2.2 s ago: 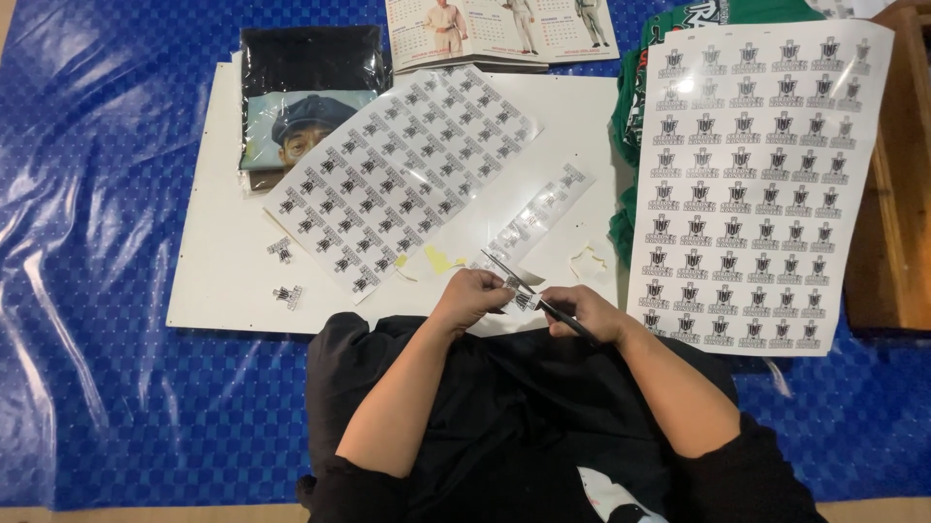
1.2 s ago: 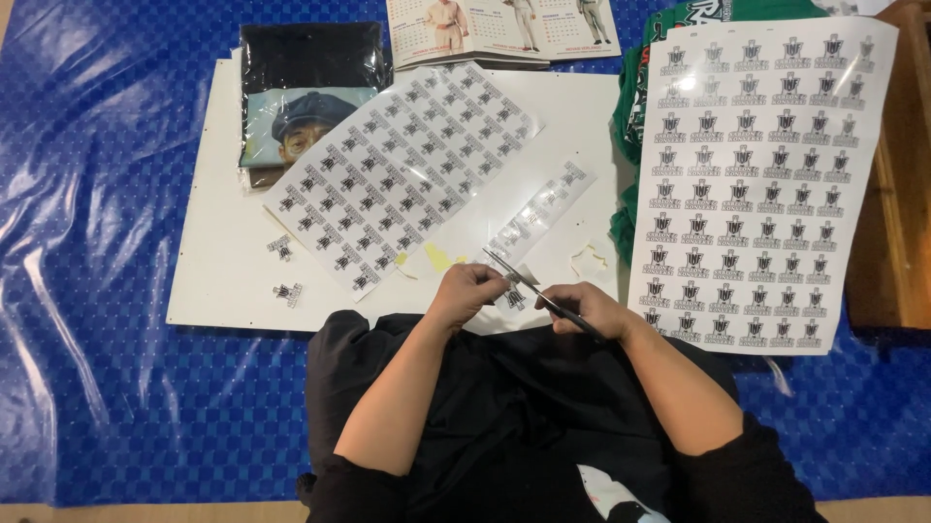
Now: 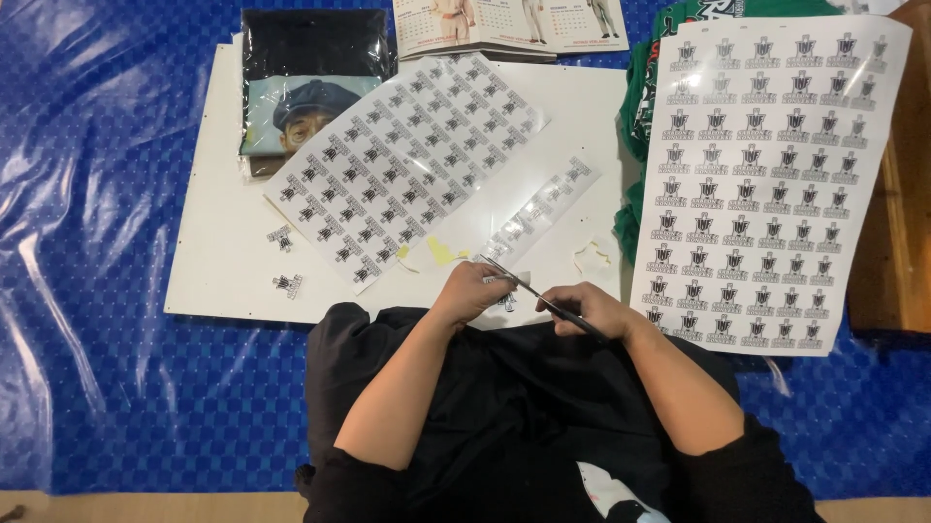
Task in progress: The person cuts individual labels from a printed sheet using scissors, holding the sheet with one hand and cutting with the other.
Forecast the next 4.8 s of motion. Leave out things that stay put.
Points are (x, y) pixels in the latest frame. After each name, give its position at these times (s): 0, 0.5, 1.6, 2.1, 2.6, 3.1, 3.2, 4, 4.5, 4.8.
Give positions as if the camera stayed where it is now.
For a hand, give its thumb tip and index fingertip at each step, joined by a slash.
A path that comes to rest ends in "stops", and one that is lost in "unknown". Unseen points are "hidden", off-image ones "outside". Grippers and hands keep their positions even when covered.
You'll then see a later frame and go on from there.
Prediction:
small printed logo label: (508, 298) (507, 299) (533, 294) (532, 295) (533, 295) (532, 295) (531, 295) (529, 295) (522, 286) (519, 281)
left hand: (511, 286)/(506, 283) (511, 288)/(507, 283) (529, 285)/(522, 303) (529, 285)/(522, 305) (529, 288)/(519, 307) (528, 292)/(515, 310) (527, 292)/(516, 311) (524, 294)/(515, 308) (521, 304)/(516, 300) (514, 293)/(510, 291)

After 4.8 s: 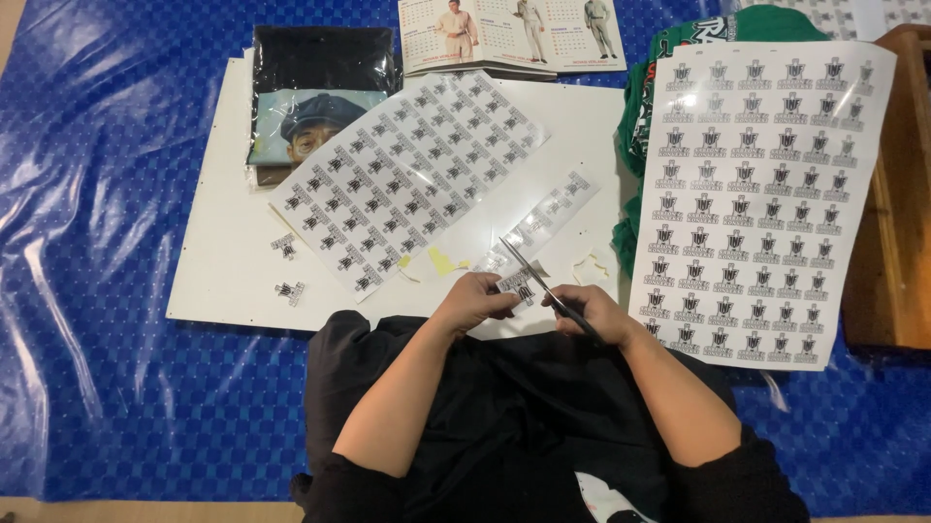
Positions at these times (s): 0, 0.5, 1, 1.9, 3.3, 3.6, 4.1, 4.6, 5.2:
small printed logo label: (519, 289) (512, 281) (507, 277) (502, 280) (507, 272) stops
left hand: (515, 300)/(510, 299) (512, 287)/(500, 292) (503, 278)/(507, 274) (508, 276)/(509, 279) (524, 277)/(515, 275) stops

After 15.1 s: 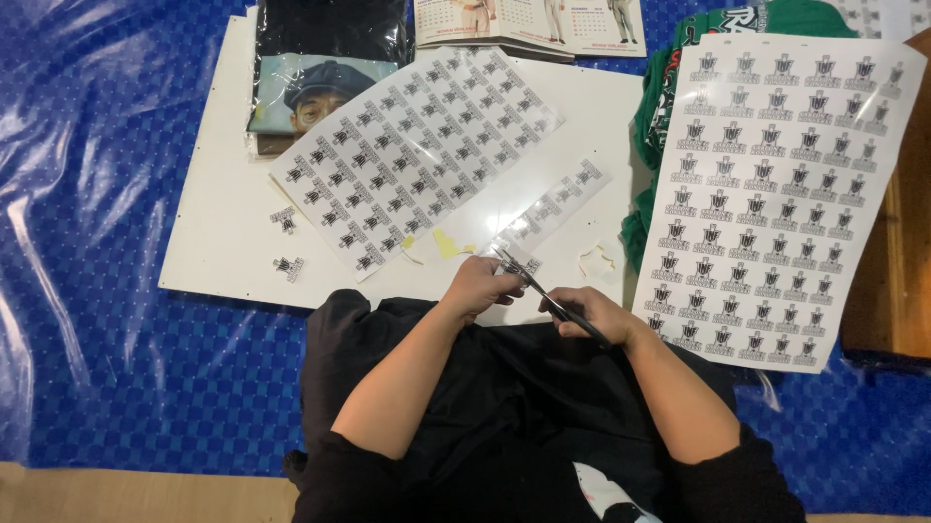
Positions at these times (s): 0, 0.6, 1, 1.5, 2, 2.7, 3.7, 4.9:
small printed logo label: (516, 266) (517, 266) (517, 267) (517, 267) (520, 264) (529, 268) (538, 276) (536, 275)

